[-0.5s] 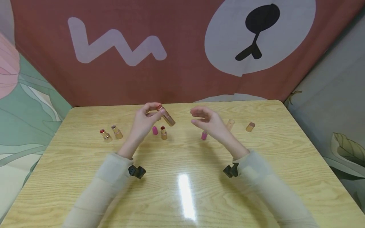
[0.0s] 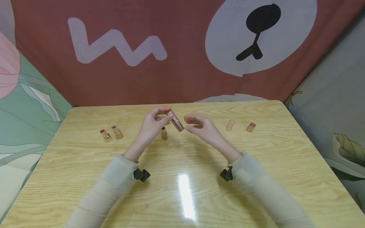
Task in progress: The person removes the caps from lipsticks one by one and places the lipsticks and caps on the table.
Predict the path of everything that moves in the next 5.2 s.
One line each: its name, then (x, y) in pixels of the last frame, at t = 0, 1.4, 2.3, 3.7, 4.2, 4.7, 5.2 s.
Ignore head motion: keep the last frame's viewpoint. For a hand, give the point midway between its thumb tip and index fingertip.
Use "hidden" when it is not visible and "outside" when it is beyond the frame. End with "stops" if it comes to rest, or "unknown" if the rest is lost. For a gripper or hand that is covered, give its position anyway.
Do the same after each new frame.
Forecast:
gold lipstick cap with red top: (172, 116) (171, 114) (162, 113) (144, 120) (144, 123) (143, 125) (144, 128)
gold lipstick tube with red tip: (179, 126) (182, 126) (187, 125) (207, 120) (213, 119) (218, 121) (221, 123)
left hand: (173, 112) (173, 111) (163, 110) (148, 118) (147, 122) (146, 124) (147, 125)
right hand: (186, 122) (185, 130) (189, 130) (209, 122) (213, 121) (219, 122) (222, 125)

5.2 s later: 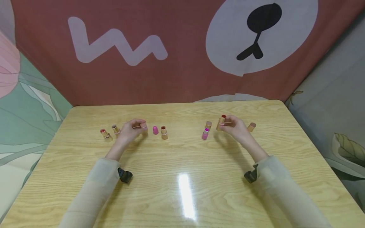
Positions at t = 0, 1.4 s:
gold lipstick tube with red tip: (221, 123) (224, 133)
right hand: (222, 124) (225, 134)

